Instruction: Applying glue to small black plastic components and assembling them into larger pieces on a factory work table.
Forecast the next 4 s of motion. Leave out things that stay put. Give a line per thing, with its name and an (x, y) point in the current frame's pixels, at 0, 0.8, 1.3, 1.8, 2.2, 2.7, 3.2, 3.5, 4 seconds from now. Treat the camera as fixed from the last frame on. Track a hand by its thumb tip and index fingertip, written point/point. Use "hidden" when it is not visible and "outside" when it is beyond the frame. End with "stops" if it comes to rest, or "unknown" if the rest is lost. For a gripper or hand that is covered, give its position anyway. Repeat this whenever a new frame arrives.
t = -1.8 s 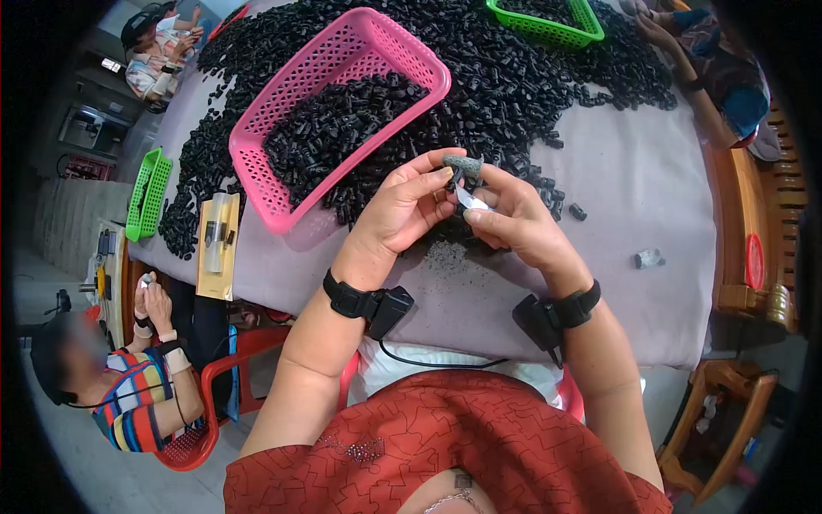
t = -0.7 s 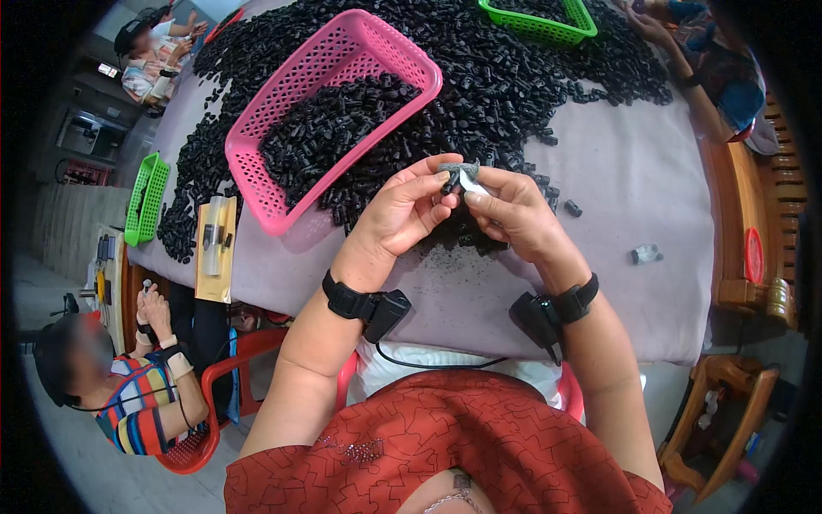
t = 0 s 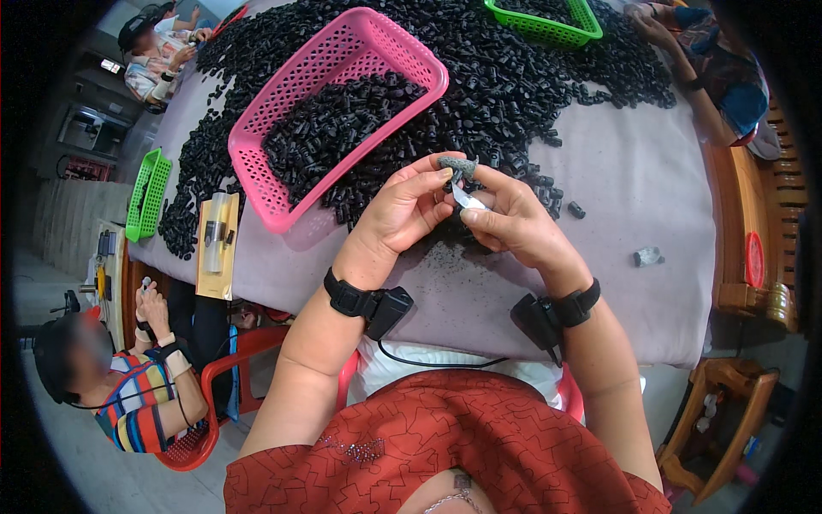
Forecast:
right hand: (464, 209)/(448, 175) (466, 204)/(449, 178) (474, 193)/(457, 191) (465, 204)/(450, 179) (465, 209)/(449, 170) (471, 194)/(452, 178) (466, 210)/(450, 168) stops

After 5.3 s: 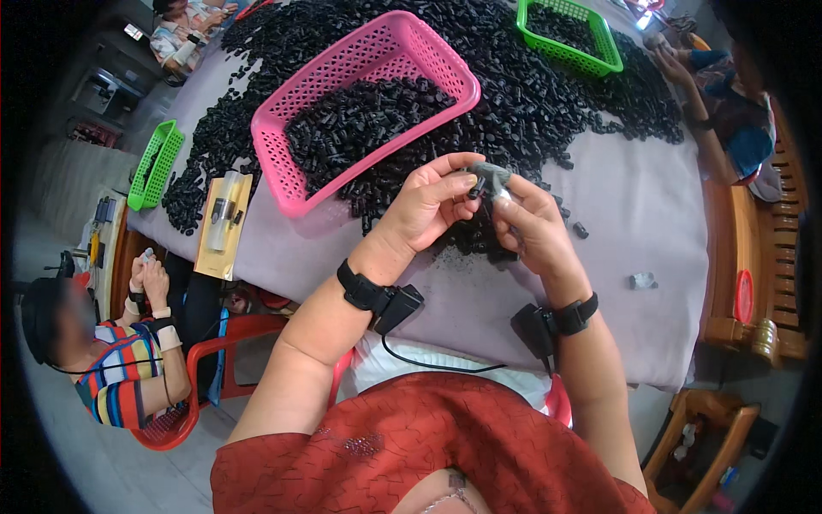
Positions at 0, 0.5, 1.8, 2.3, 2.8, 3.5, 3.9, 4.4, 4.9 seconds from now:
small trimming knife: (501, 194) (509, 190) (493, 198) (485, 206) (484, 206) (484, 203) (486, 203) (494, 198) (486, 205)
small black plastic part: hidden hidden (459, 171) (470, 186) stops
left hand: (469, 177)/(479, 160) (394, 126)/(393, 113) (450, 162)/(463, 154) (462, 173)/(476, 164) (462, 175)/(478, 165) (463, 177)/(476, 166) (464, 177)/(476, 165) (468, 182)/(479, 169) (463, 176)/(479, 163)
right hand: (496, 197)/(483, 175) (503, 189)/(493, 183) (488, 207)/(482, 172) (483, 215)/(474, 172) stops

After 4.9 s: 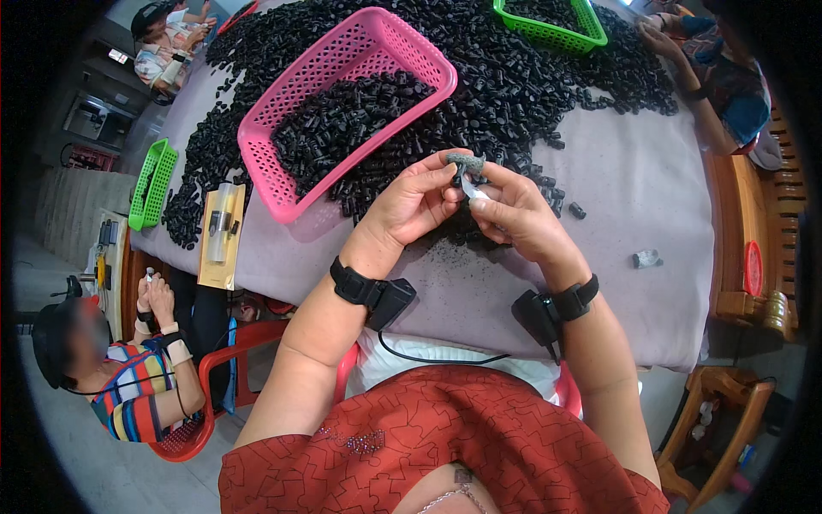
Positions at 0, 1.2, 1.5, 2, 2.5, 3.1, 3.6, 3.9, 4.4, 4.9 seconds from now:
small trimming knife: (474, 193) (497, 171) (497, 172) (495, 172) (494, 172) (492, 171) (479, 184) (472, 192) (479, 185) (472, 195)
small black plastic part: (457, 177) (374, 116) hidden hidden hidden hidden hidden hidden hidden hidden
small black plastic part: hidden hidden hidden hidden (457, 162) (447, 155) (450, 161) (454, 174) stops
left hand: (449, 165)/(465, 150) (370, 126)/(361, 111) (370, 122)/(368, 109) (455, 173)/(458, 146) (455, 171)/(451, 156) (441, 150)/(452, 141) (439, 155)/(453, 140) (450, 160)/(465, 144) stops
right hand: (472, 201)/(457, 162) (490, 170)/(484, 167) (491, 170)/(485, 168) (492, 169)/(480, 165) (489, 173)/(479, 171) (485, 176)/(475, 162) (475, 191)/(465, 157) (472, 199)/(458, 164) (473, 193)/(459, 171) (469, 203)/(454, 167)

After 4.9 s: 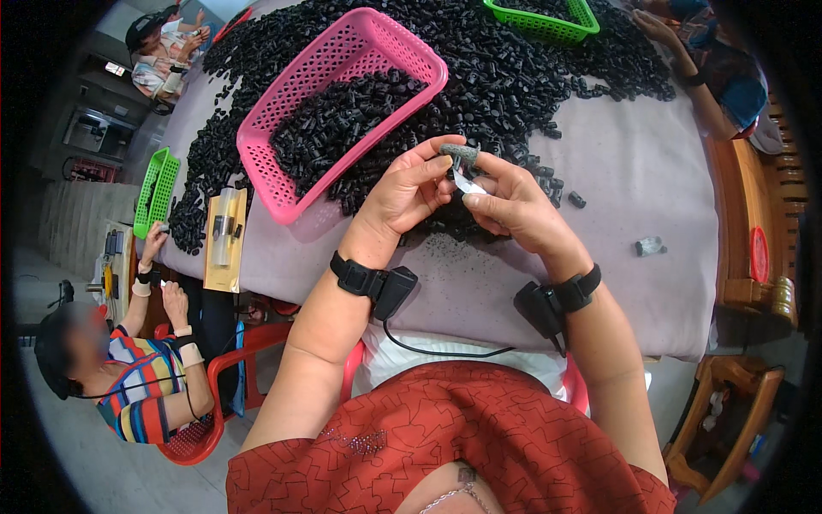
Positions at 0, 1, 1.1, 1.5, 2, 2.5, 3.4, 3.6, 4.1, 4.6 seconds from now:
small trimming knife: (469, 188) (472, 186) (473, 186) (486, 167) (495, 162) (493, 163) (477, 172) (473, 177) (468, 183) (485, 171)
left hand: (445, 157)/(460, 137) (445, 158)/(470, 142) (446, 156)/(470, 140) (447, 157)/(466, 138) (356, 115)/(353, 105) (460, 194)/(457, 174) (436, 152)/(448, 142) (440, 155)/(452, 143) (442, 159)/(456, 146) (444, 159)/(459, 148)
right hand: (466, 196)/(450, 161) (469, 192)/(451, 164) (469, 190)/(452, 166) (481, 167)/(467, 159) (490, 160)/(487, 166) (489, 163)/(478, 159) (472, 181)/(463, 150) (469, 187)/(460, 152) (466, 193)/(454, 153) (479, 173)/(465, 151)

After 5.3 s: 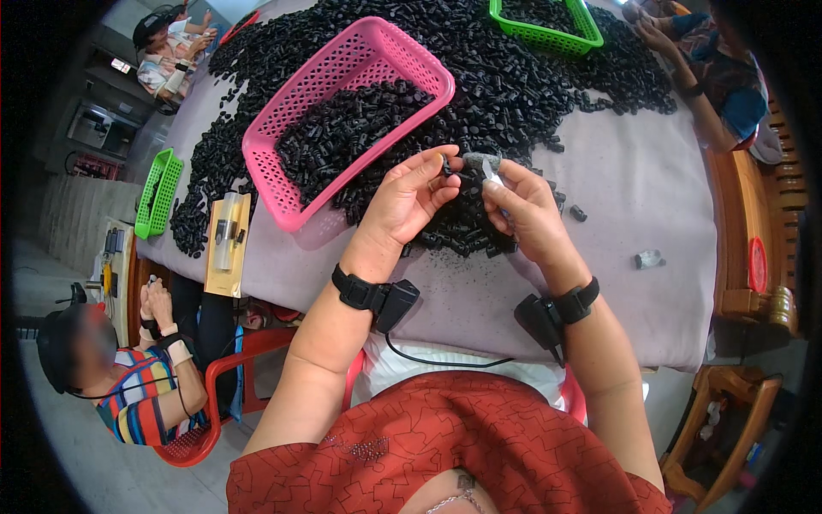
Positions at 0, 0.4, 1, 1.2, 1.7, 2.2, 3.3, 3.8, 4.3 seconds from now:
small trimming knife: (493, 179) (483, 185) (472, 198) (475, 198) (473, 198) (472, 199) (496, 176) stops
small black plastic part: (446, 166) (453, 170) (456, 183) (456, 184) (455, 186) (455, 186) (432, 153) (415, 152) hidden
left hand: (437, 156)/(451, 147) (442, 163)/(457, 150) (449, 168)/(469, 155) (449, 169)/(470, 156) (450, 172)/(468, 158) (451, 172)/(467, 157) (425, 154)/(425, 133) (411, 148)/(410, 132) (471, 202)/(472, 183)
right hand: (487, 181)/(478, 176) (479, 190)/(468, 164) (469, 207)/(456, 166) (471, 207)/(457, 167) (472, 207)/(457, 169) (471, 205)/(455, 176) (488, 179)/(478, 174) stops

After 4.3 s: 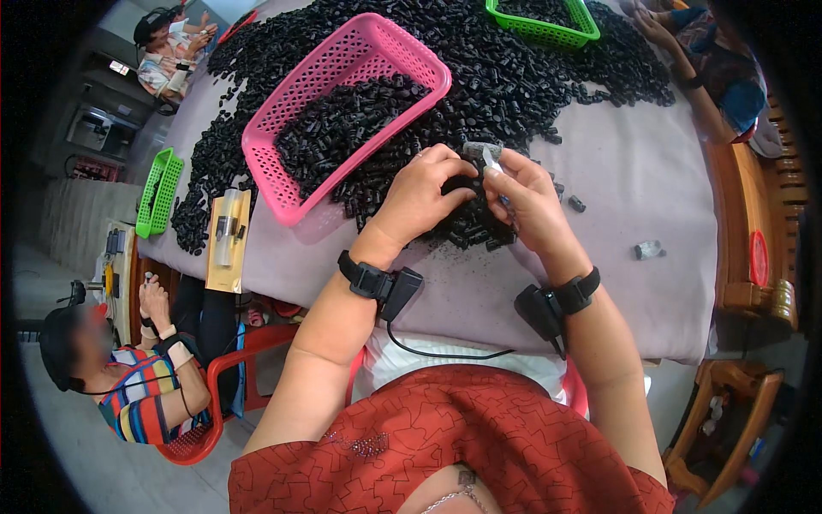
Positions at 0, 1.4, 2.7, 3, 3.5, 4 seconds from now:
small trimming knife: (492, 166) (493, 166) (473, 184) stops
left hand: (469, 194)/(470, 175) (455, 179)/(459, 163) (442, 158)/(450, 146) (446, 160)/(456, 149) (447, 164)/(462, 151) (448, 164)/(465, 149)
right hand: (488, 170)/(476, 162) (487, 167)/(478, 163) (469, 194)/(460, 154) (469, 198)/(456, 160) stops

